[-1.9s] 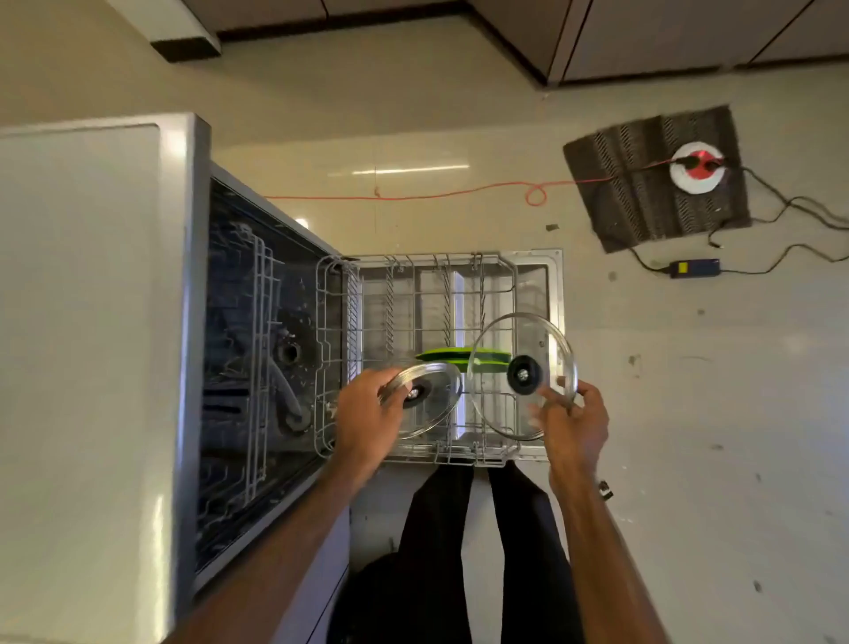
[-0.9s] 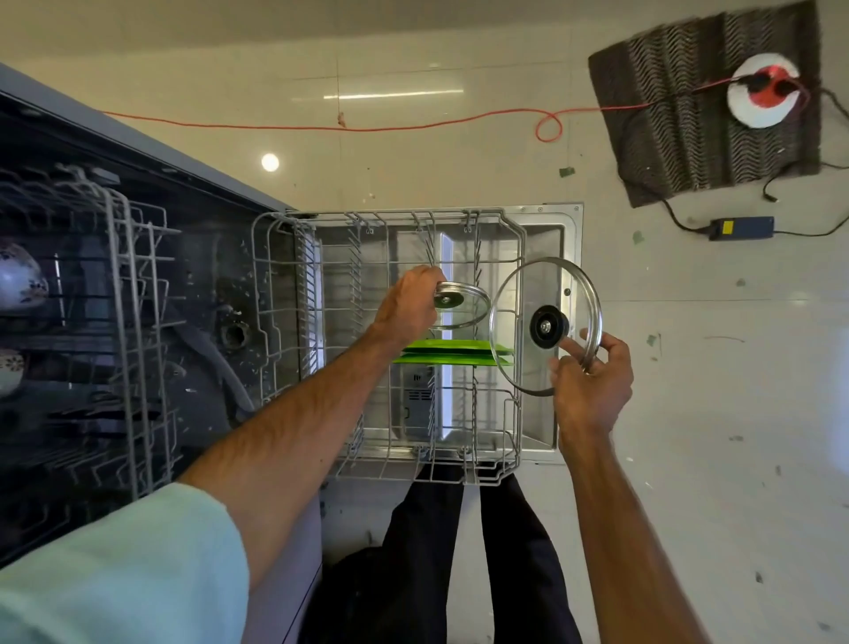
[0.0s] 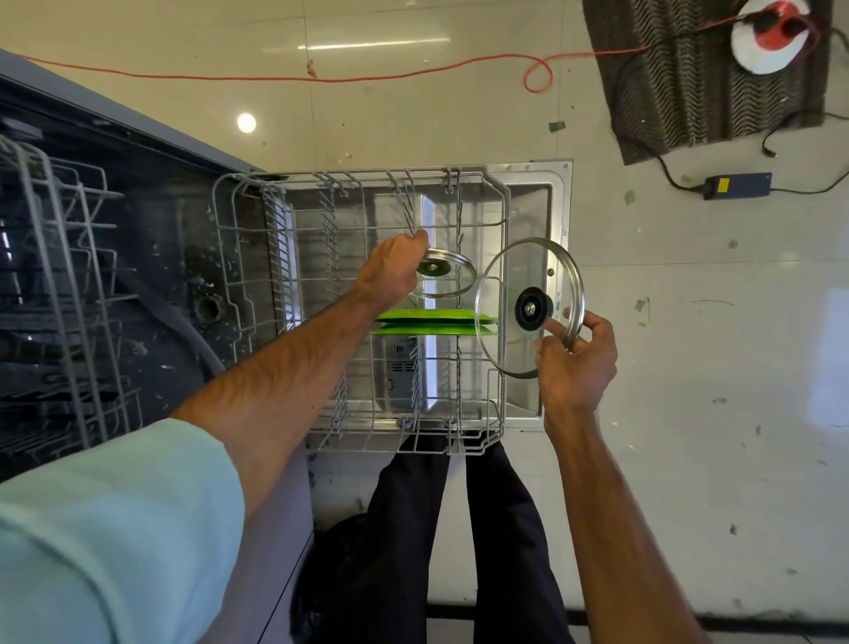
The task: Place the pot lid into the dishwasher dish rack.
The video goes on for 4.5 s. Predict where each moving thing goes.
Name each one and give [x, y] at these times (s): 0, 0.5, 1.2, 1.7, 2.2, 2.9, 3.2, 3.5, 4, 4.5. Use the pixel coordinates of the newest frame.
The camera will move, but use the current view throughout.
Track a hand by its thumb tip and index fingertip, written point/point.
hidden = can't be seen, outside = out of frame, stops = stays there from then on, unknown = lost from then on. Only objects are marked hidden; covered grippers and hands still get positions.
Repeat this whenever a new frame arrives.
small glass pot lid: [438, 272] [435, 273] [436, 291] [432, 291] [432, 294] [431, 292] [432, 292] [432, 293] [415, 299] [421, 298]
large glass pot lid: [529, 308] [510, 316] [513, 304] [448, 225] [406, 220] [410, 237] [413, 239] [406, 238] [393, 267] [400, 260]
left hand: [406, 261]/[420, 242] [405, 265]/[418, 247] [410, 297]/[420, 286] [399, 318]/[405, 292] [398, 326]/[401, 294] [398, 323]/[398, 282] [395, 325]/[399, 289] [396, 326]/[399, 289] [389, 331]/[386, 301] [372, 298]/[351, 257]
right hand: [546, 342]/[574, 315] [533, 338]/[552, 317] [538, 327]/[556, 303] [497, 232]/[486, 202] [455, 203]/[428, 189] [454, 224]/[434, 208] [461, 239]/[435, 209] [444, 237]/[426, 209] [425, 274]/[401, 236] [464, 267]/[411, 232]

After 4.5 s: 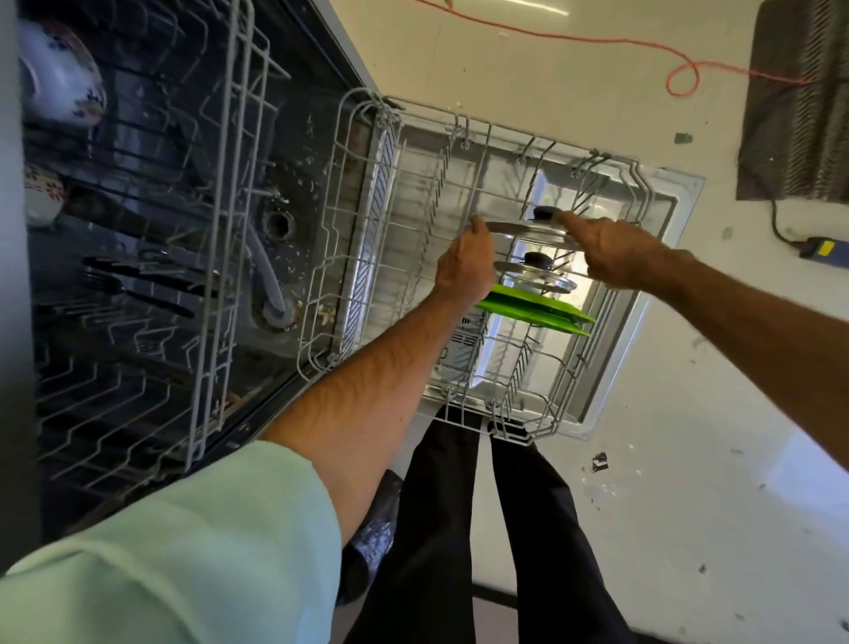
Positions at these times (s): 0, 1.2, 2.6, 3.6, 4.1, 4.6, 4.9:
left hand: [482, 264]/[472, 215] [457, 311]/[467, 310] outside outside outside outside outside
right hand: [592, 260]/[550, 208] [575, 319]/[587, 287] outside outside outside outside outside

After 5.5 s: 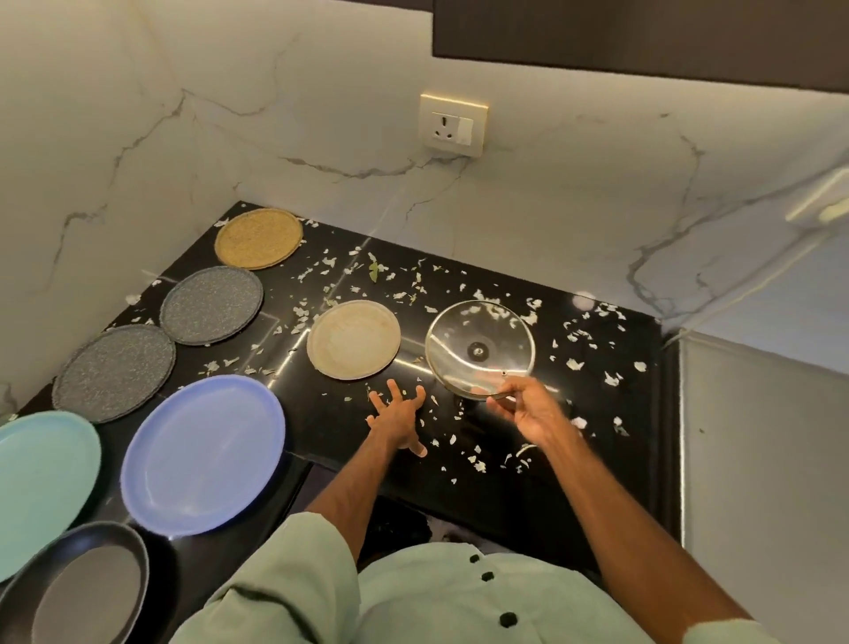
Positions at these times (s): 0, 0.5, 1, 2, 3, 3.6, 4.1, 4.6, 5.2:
large glass pot lid: [479, 349] [512, 487] outside outside outside outside stops
left hand: [420, 454]/[420, 387] [409, 434]/[413, 433] [549, 629]/[538, 624] outside outside outside outside outside outside
right hand: [497, 391]/[495, 378] [525, 534]/[530, 525] outside outside outside outside outside outside outside

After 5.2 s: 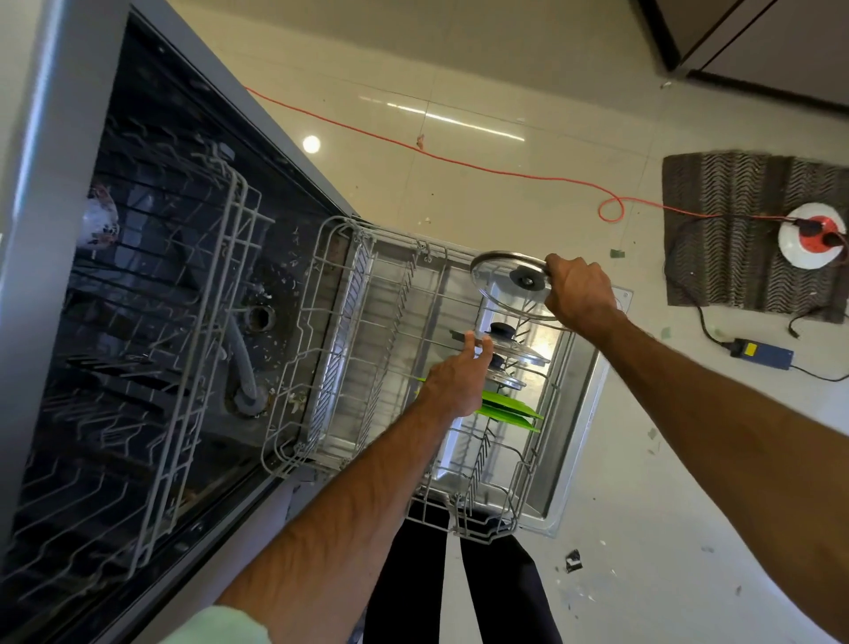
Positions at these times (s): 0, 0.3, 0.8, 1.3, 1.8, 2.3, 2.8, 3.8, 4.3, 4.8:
large glass pot lid: [519, 285] [517, 287] [486, 296] [489, 295] [504, 293] [516, 300] [516, 300] [511, 304] stops
left hand: [465, 389]/[484, 332] [467, 388]/[484, 330] [460, 388]/[482, 332] [455, 385]/[479, 333] [452, 387]/[474, 336] [453, 387]/[477, 328] [451, 394]/[475, 330] [449, 395]/[467, 330] [423, 480]/[437, 446] outside
right hand: [556, 287]/[557, 271] [553, 293]/[557, 275] [508, 308]/[506, 288] [527, 301]/[517, 294] [545, 298]/[532, 289] [549, 314]/[554, 307] [549, 312]/[555, 303] [553, 338]/[552, 300] [516, 476]/[507, 448] outside

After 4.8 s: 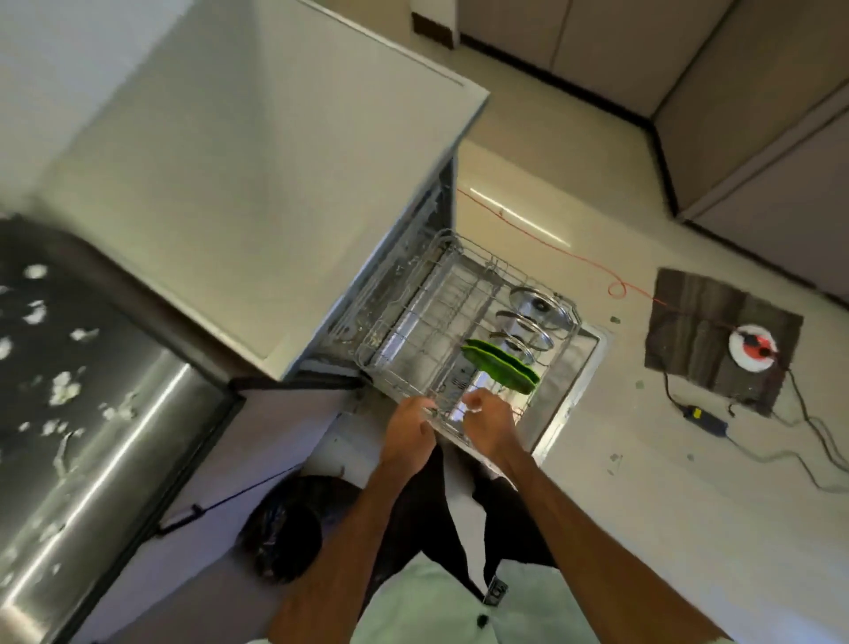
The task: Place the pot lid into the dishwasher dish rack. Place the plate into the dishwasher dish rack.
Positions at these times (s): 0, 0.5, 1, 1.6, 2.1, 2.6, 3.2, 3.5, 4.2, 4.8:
left hand: [419, 423]/[430, 411] [312, 579]/[319, 550] outside outside outside outside outside outside outside outside
right hand: [472, 417]/[462, 406] [379, 512]/[365, 515] outside outside outside outside outside outside outside outside

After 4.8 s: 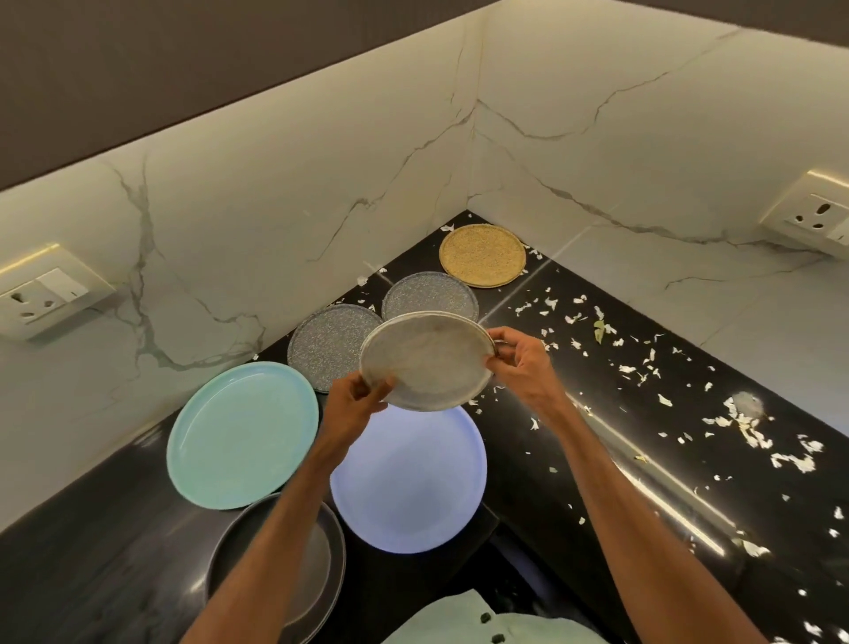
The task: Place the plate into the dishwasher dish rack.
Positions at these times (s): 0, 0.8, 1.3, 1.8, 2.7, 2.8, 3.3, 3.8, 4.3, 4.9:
small beige plate: [427, 360] [318, 352] [301, 365] [350, 374] outside outside outside outside outside outside
gray speckled plate: [430, 299] [430, 310] [420, 290] [470, 315] outside outside outside outside outside outside
left hand: [393, 380]/[389, 378] [302, 386]/[299, 384] [284, 398]/[282, 397] [314, 410]/[321, 413] outside outside outside outside outside outside
right hand: [486, 362]/[478, 341] [440, 342]/[445, 344] [432, 306]/[429, 312] [483, 355]/[478, 363] outside outside unknown

